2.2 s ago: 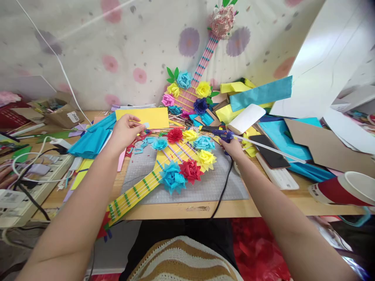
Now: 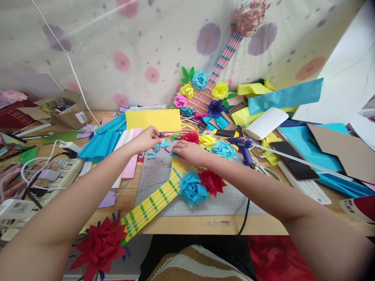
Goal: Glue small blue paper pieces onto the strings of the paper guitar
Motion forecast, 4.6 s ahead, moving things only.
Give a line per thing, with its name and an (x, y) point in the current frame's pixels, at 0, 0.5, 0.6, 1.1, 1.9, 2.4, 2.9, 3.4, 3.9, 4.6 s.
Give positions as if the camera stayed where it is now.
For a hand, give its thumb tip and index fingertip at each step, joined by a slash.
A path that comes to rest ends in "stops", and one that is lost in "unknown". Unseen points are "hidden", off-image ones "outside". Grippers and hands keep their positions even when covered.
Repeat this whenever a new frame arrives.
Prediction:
small light blue paper piece: (163, 142) (177, 144) (177, 144) (176, 144) (177, 143) hidden hidden hidden hidden hidden
left hand: (162, 141)/(159, 135) (170, 145)/(174, 141) (170, 145)/(174, 141) (170, 148)/(174, 143) (176, 140)/(172, 142) (175, 136)/(171, 140) (167, 126)/(166, 122) (166, 140)/(167, 134) (200, 158)/(196, 154) (195, 156)/(200, 155)
right hand: (177, 157)/(171, 153) (183, 160)/(174, 155) (182, 160)/(174, 155) (182, 159)/(174, 155) (183, 158)/(176, 155) (186, 154)/(179, 149) (203, 153)/(199, 150) (203, 158)/(199, 159) (200, 154)/(201, 148) (202, 158)/(203, 151)

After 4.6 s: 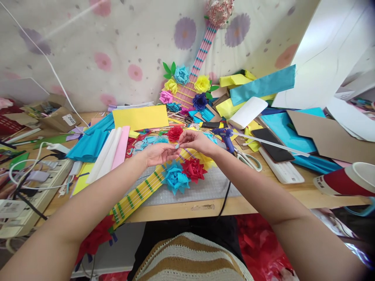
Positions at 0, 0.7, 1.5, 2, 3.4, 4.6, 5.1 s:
dark blue hot glue gun: (225, 134) (225, 134) (222, 124) (205, 130) (202, 132) (231, 138) (227, 140)
small light blue paper piece: (177, 146) (176, 145) (176, 142) (178, 142) (176, 143) (153, 135) (150, 139)
left hand: (176, 148)/(180, 146) (179, 146)/(174, 146) (177, 144)/(174, 143) (177, 144)/(175, 144) (176, 144)/(174, 145) (153, 136)/(149, 135) (149, 138)/(144, 136)
right hand: (180, 148)/(182, 142) (230, 151)/(235, 152) (214, 131)/(216, 138) (199, 139)/(203, 140) (195, 142)/(200, 140) (223, 143)/(227, 144) (225, 150)/(235, 152)

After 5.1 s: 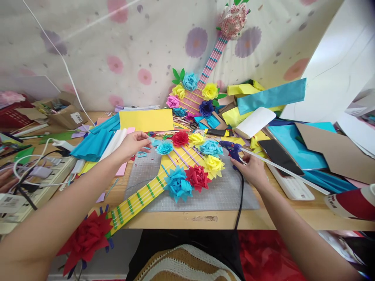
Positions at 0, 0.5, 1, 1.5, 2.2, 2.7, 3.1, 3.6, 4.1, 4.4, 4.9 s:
small light blue paper piece: (155, 142) (153, 142) (150, 143) (159, 142) (165, 143) (166, 141) (166, 142) (164, 141) hidden hidden hidden
left hand: (155, 141)/(150, 139) (151, 141)/(148, 139) (146, 140)/(144, 138) (156, 142)/(156, 139) (159, 147)/(161, 145) (166, 144)/(163, 145) (166, 133)/(163, 142) (164, 132)/(163, 140) (163, 132)/(164, 140) (158, 130)/(158, 134) (158, 130)/(156, 130)
right hand: (231, 159)/(241, 162) (175, 151)/(172, 145) (154, 160)/(154, 150) (166, 163)/(162, 152) (167, 165)/(163, 153) (167, 165)/(163, 153) (167, 164)/(163, 154) (167, 163)/(163, 154) (168, 163)/(164, 154) (171, 161)/(166, 152) (181, 155)/(176, 147)

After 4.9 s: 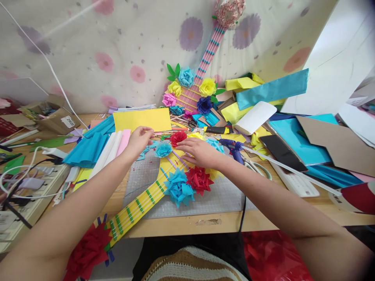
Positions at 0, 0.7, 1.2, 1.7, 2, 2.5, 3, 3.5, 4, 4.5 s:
left hand: (154, 132)/(153, 132) (153, 149)/(158, 146) (161, 151)/(164, 146) (153, 152)/(154, 146) (133, 139)/(136, 136) (147, 147)/(149, 143) (142, 147)/(145, 147) (160, 147)/(161, 148) (151, 136)/(150, 131) (149, 143)/(151, 138)
right hand: (181, 158)/(175, 150) (172, 162)/(165, 159) (169, 153)/(163, 148) (175, 158)/(173, 159) (176, 151)/(174, 152) (167, 149)/(167, 150) (177, 144)/(180, 147) (187, 145)/(193, 153) (188, 143)/(197, 149) (195, 147)/(196, 146)

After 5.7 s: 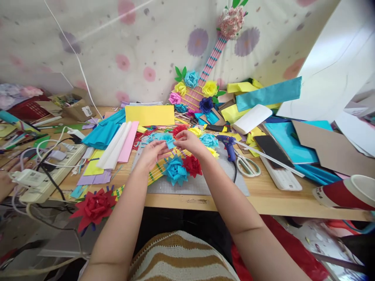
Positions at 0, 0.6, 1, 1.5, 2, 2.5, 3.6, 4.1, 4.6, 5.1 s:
white-handled scissors: (246, 162) (246, 162) (246, 162) (246, 162) (246, 162) (246, 162) (246, 162) (243, 162) (260, 175) (222, 162)
small light blue paper piece: (171, 144) (167, 151) (168, 150) (168, 151) (167, 150) (166, 149) (160, 144) (161, 148) stops
left hand: (169, 142)/(166, 142) (165, 153)/(162, 148) (166, 152)/(163, 146) (166, 151)/(162, 147) (164, 151)/(161, 147) (162, 151)/(161, 146) (163, 146)/(155, 143) (164, 149)/(156, 145) (164, 150)/(155, 149) (163, 149)/(155, 145)
right hand: (174, 143)/(177, 138) (170, 148)/(174, 145) (170, 150)/(174, 146) (168, 149)/(171, 146) (168, 148)/(170, 144) (168, 147)/(170, 144) (199, 153)/(203, 150) (241, 164)/(247, 165) (261, 178)/(265, 179) (215, 174)/(219, 162)

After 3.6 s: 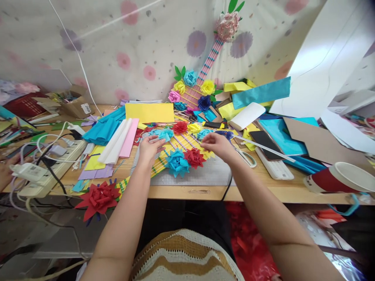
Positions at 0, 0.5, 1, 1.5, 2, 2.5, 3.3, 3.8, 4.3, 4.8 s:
white-handled scissors: (245, 157) (240, 156) (256, 166) (221, 153) (183, 150) (180, 149) (169, 135) (163, 127) (153, 132) (155, 129)
small light blue paper piece: (162, 137) (163, 141) (165, 143) (163, 140) (162, 142) (162, 144) (159, 141) (159, 140) (158, 145) (158, 141)
left hand: (166, 139)/(158, 137) (166, 142)/(158, 139) (167, 143)/(158, 142) (166, 142)/(158, 138) (161, 143)/(156, 138) (162, 146)/(158, 141) (156, 140)/(151, 140) (157, 140)/(153, 141) (161, 150)/(156, 143) (158, 144)/(149, 141)
right hand: (200, 145)/(203, 143) (239, 158)/(244, 158) (257, 168)/(261, 169) (216, 163)/(219, 153) (181, 161)/(187, 152) (178, 159)/(186, 151) unknown

